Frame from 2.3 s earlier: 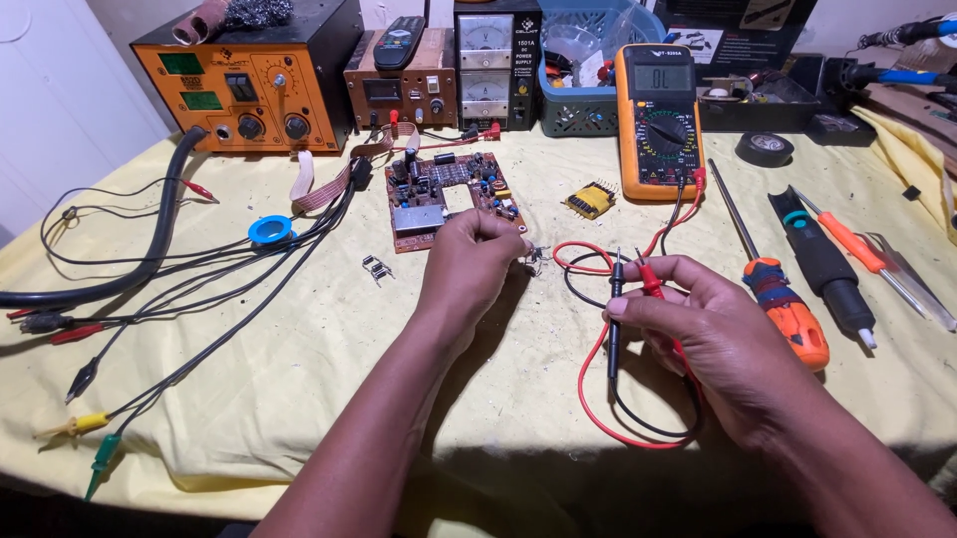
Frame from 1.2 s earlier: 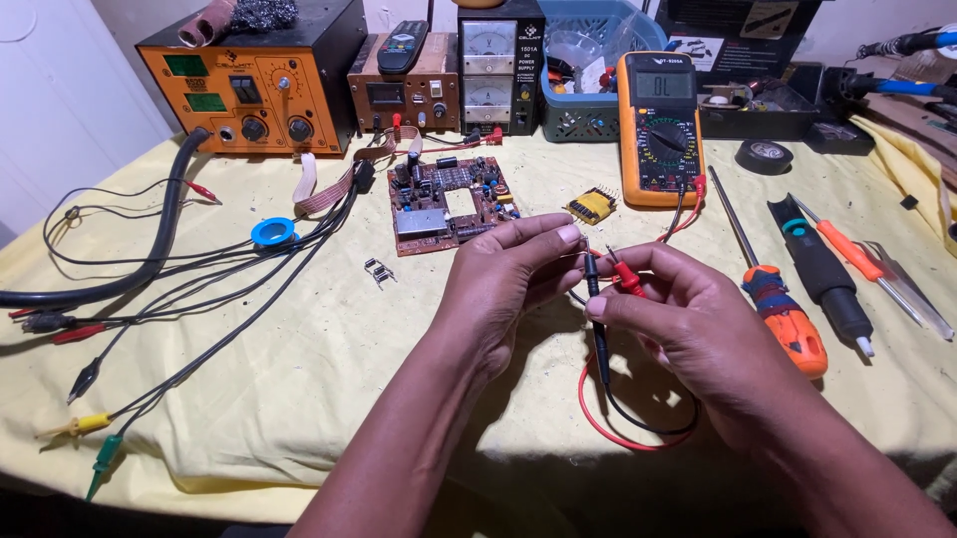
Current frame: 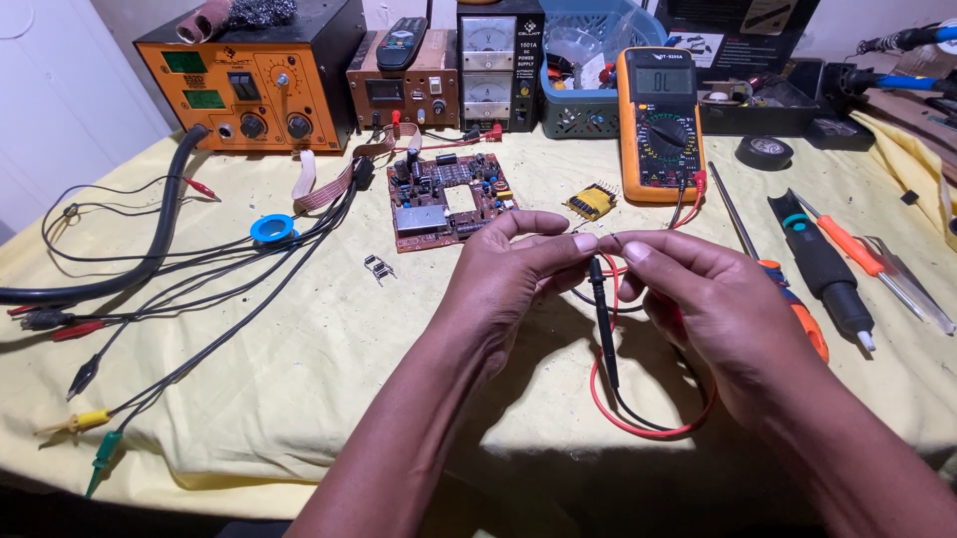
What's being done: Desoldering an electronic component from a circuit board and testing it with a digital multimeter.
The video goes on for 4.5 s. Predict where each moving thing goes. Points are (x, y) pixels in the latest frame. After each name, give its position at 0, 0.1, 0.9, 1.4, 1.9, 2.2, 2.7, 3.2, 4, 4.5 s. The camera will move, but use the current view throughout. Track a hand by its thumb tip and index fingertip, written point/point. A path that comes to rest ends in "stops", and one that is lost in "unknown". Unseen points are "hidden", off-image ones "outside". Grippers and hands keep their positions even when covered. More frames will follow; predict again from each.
red multimeter probe: (658, 293) (667, 300) (673, 302) (675, 304) (675, 305) (673, 307) (672, 307) (652, 297) (632, 286) (625, 285)
small black diode: (597, 241) (593, 231) (591, 240) (592, 242) (592, 242) (590, 245) (591, 245) (587, 229) (570, 222) (566, 218)
left hand: (595, 242)/(565, 225) (599, 245)/(566, 228) (608, 253)/(570, 232) (609, 254)/(571, 232) (608, 256)/(572, 236) (607, 261)/(572, 241) (606, 259)/(571, 241) (591, 242)/(566, 220) (565, 229)/(560, 207) (576, 229)/(555, 213)
right hand: (627, 249)/(598, 240) (615, 251)/(590, 235) (620, 249)/(600, 229) (620, 250)/(600, 232) (620, 251)/(599, 234) (620, 253)/(600, 238) (620, 255)/(599, 238) (612, 239)/(600, 250) (592, 290)/(605, 281) (585, 289)/(602, 282)

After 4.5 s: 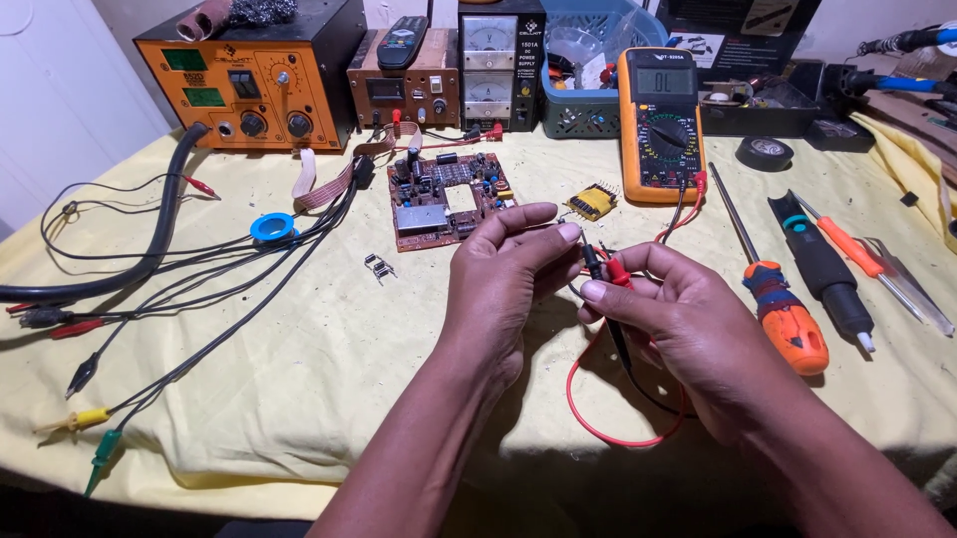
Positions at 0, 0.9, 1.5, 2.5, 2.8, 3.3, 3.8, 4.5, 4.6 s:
black multimeter probe: (607, 305) (606, 315) (611, 320) (617, 315) (616, 319) (618, 324) stops
red multimeter probe: (625, 285) (641, 280) hidden (643, 294) stops
small black diode: (567, 218) (582, 225) (590, 229) (424, 197) (399, 212) (348, 205) (348, 212) (365, 246) (367, 247)
left hand: (576, 229)/(555, 213) (587, 232)/(550, 219) (602, 242)/(565, 225) (417, 204)/(413, 185) (398, 218)/(394, 198) (346, 211)/(346, 197) (343, 214)/(353, 201) (358, 240)/(362, 244) (360, 243)/(363, 246)
right hand: (585, 289)/(602, 282) (617, 241)/(594, 229) (616, 242)/(599, 226) (603, 303)/(612, 293) (604, 309)/(612, 295) (605, 313)/(616, 300) stops

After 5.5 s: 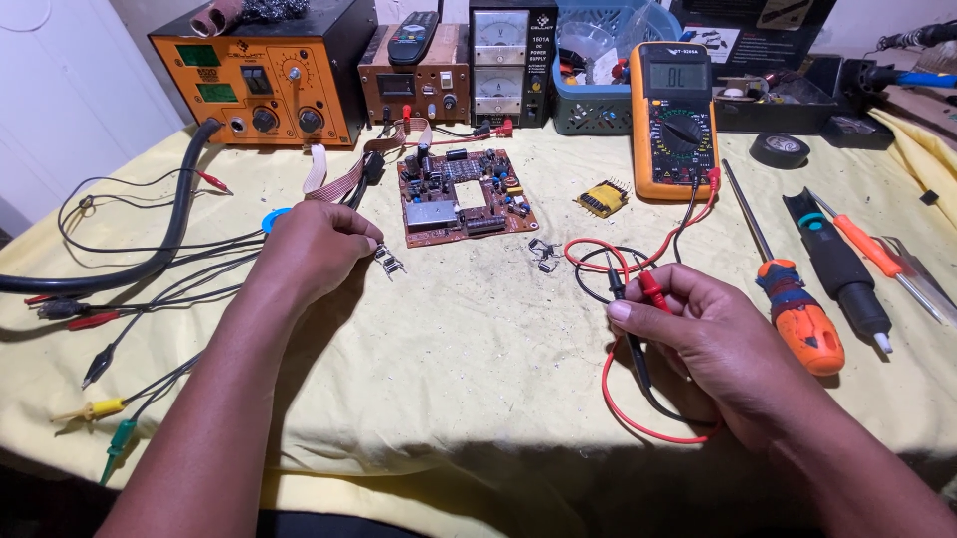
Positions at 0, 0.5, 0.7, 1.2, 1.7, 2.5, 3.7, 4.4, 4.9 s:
black multimeter probe: (627, 324) (627, 324) (627, 323) (627, 325) (627, 323) (626, 323) (630, 326) (626, 318) (603, 319)
red multimeter probe: (656, 296) (657, 296) (656, 295) (656, 296) (657, 296) (655, 295) (661, 299) (652, 292) (627, 292)
small black diode: hidden hidden hidden hidden hidden hidden (549, 251) (567, 245) (575, 248)
left hand: (371, 241)/(384, 246) (370, 247)/(382, 250) (372, 252)/(384, 256) (377, 253)/(389, 258) (358, 240)/(379, 242) (380, 244)/(382, 257) (540, 263)/(544, 269) (563, 244)/(563, 228) (571, 244)/(569, 231)
right hand: (615, 313)/(626, 303) (614, 313)/(626, 301) (614, 313)/(626, 301) (615, 313)/(627, 302) (614, 312)/(627, 301) (615, 312)/(627, 303) (618, 314)/(629, 302) (610, 299)/(623, 295) (583, 300)/(600, 298)

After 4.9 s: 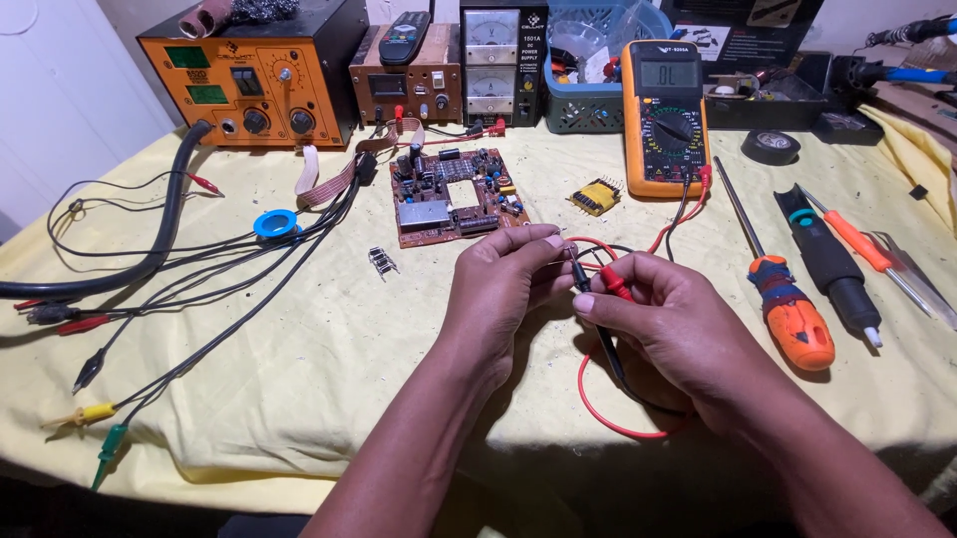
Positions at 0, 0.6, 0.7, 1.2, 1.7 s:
left hand: (564, 243)/(562, 230) (578, 248)/(556, 234) (576, 249)/(558, 235) (585, 257)/(567, 244) (586, 262)/(572, 246)
right hand: (577, 299)/(593, 296) (580, 284)/(597, 298) (622, 250)/(589, 267) (587, 252)/(567, 239) (591, 253)/(571, 240)

